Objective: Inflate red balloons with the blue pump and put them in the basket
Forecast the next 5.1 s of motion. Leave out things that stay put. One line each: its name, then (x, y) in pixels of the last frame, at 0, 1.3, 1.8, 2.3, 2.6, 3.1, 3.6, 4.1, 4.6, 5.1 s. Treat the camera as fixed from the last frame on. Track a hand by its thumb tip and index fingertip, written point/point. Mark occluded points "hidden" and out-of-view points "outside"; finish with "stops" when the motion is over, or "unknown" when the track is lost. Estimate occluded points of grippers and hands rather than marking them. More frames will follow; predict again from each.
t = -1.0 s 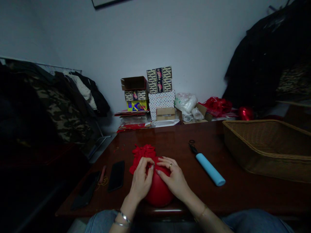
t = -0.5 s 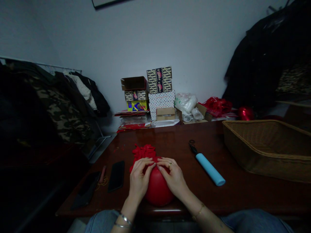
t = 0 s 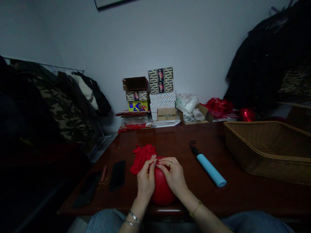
red balloon: (162, 187) (163, 186) (163, 185) (158, 175) (152, 172) (150, 174) (154, 177) (158, 183) (161, 184) (163, 184)
left hand: (154, 164)/(157, 161) (157, 165)/(160, 163) (158, 164)/(161, 162) (140, 156)/(142, 155) (135, 156)/(137, 153) (138, 159)/(139, 157) (142, 160)/(144, 158) (155, 163)/(157, 156) (157, 163)/(160, 160) (159, 164)/(162, 161)
right hand: (159, 164)/(157, 165) (159, 170)/(158, 162) (160, 169)/(159, 163) (176, 159)/(175, 156) (177, 171)/(176, 168) (176, 181)/(175, 180) (175, 170)/(175, 172) (160, 154)/(159, 156) (161, 158)/(161, 160) (163, 159)/(158, 159)

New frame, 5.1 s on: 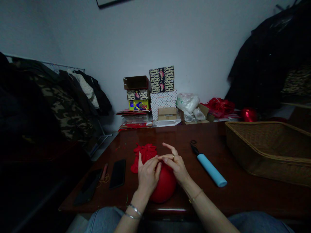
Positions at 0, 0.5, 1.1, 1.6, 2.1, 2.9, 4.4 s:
red balloon: (163, 183) (163, 185) (161, 185) (158, 184) (157, 184) (158, 176) (158, 180)
left hand: (159, 163)/(163, 160) (161, 165)/(164, 161) (159, 164)/(163, 162) (159, 165)/(161, 162) (158, 170)/(159, 167) (154, 165)/(154, 166) (157, 163)/(154, 152)
right hand: (164, 158)/(159, 158) (163, 156)/(162, 149) (156, 165)/(154, 164) (159, 166)/(155, 170) (156, 169)/(156, 172) (156, 169)/(154, 170) (158, 163)/(154, 161)

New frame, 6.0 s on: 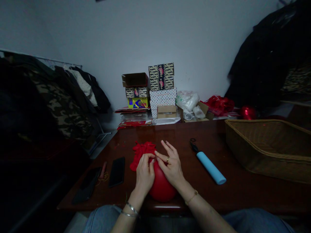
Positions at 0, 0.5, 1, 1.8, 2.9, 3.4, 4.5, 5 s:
red balloon: (161, 183) (158, 182) (157, 182) (172, 167) (165, 173) (167, 170) (160, 172) (159, 171)
left hand: (152, 160)/(155, 158) (154, 158)/(153, 157) (151, 160)/(148, 152) (155, 167)/(157, 163) (152, 168)/(157, 165) (153, 166)/(154, 164) (153, 164)/(155, 157) (151, 160)/(152, 156)
right hand: (160, 158)/(155, 152) (155, 163)/(155, 158) (156, 162)/(154, 164) (159, 165)/(156, 166) (159, 166)/(156, 167) (158, 166)/(156, 168) (157, 164)/(153, 164) (158, 160)/(157, 159)

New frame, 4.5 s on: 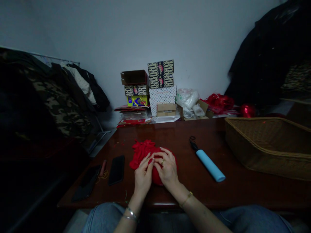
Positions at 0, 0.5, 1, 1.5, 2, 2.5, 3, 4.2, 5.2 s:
red balloon: (159, 170) (159, 169) (159, 168) (173, 141) (207, 132) (235, 124) (274, 117) (272, 134) (258, 137)
left hand: (153, 162)/(154, 155) (150, 158)/(152, 154) (151, 155)/(153, 151) (167, 150)/(171, 142) (190, 142)/(197, 134) (219, 134)/(227, 128) (257, 127)/(261, 123) (266, 133)/(259, 126) (171, 146)/(164, 138)
right hand: (156, 162)/(152, 162) (157, 158)/(157, 157) (156, 159)/(156, 155) (173, 150)/(170, 146) (198, 142)/(195, 139) (228, 135)/(224, 130) (267, 129)/(261, 122) (280, 138)/(277, 130) (203, 149)/(200, 141)

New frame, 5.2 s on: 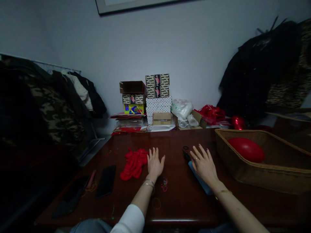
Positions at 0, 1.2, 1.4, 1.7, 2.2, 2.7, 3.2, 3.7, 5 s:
red balloon: hidden (131, 156) (131, 155) (139, 156) (141, 156) (144, 160) (144, 157) (143, 159) (134, 154)
blue hand pump: (198, 176) (193, 168) (187, 166) (174, 169) (175, 168) (173, 172) (172, 171) (167, 173) (163, 178)
left hand: (163, 156)/(157, 149) (136, 157)/(136, 157) (139, 155)/(140, 154) (144, 157)/(145, 154) (146, 158)/(149, 156) (153, 167)/(155, 163) (151, 158)/(149, 154) (147, 155)/(151, 156) (139, 151)/(142, 154)
right hand: (193, 160)/(190, 152) (194, 173)/(195, 163) (190, 171)/(189, 161) (180, 175)/(174, 162) (181, 175)/(175, 162) (180, 179)/(173, 166) (177, 177)/(172, 164) (173, 179)/(168, 165) (171, 189)/(167, 174)

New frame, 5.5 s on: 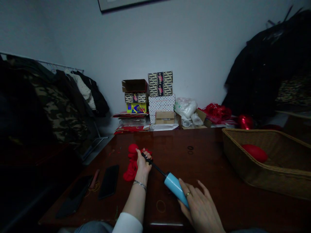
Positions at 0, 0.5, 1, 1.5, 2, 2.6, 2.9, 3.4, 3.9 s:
red balloon: (133, 150) (137, 150) (138, 153) (134, 152) (139, 151) (141, 152) (136, 152) (132, 152) (141, 153)
blue hand pump: (173, 185) (164, 175) (165, 175) (167, 181) (169, 179) (164, 175) (171, 183) (176, 187) (167, 176)
left hand: (138, 148)/(144, 150) (145, 151)/(148, 155) (145, 152)/(147, 154) (141, 150)/(143, 153) (147, 150)/(148, 154) (148, 152)/(150, 155) (143, 151)/(146, 155) (139, 151)/(143, 154) (148, 154)/(151, 157)
right hand: (183, 198)/(178, 180) (173, 186)/(170, 170) (174, 185)/(171, 169) (176, 192)/(173, 175) (179, 191)/(175, 175) (173, 186)/(171, 171) (182, 194)/(177, 178) (187, 198)/(181, 181) (175, 186)/(172, 170)

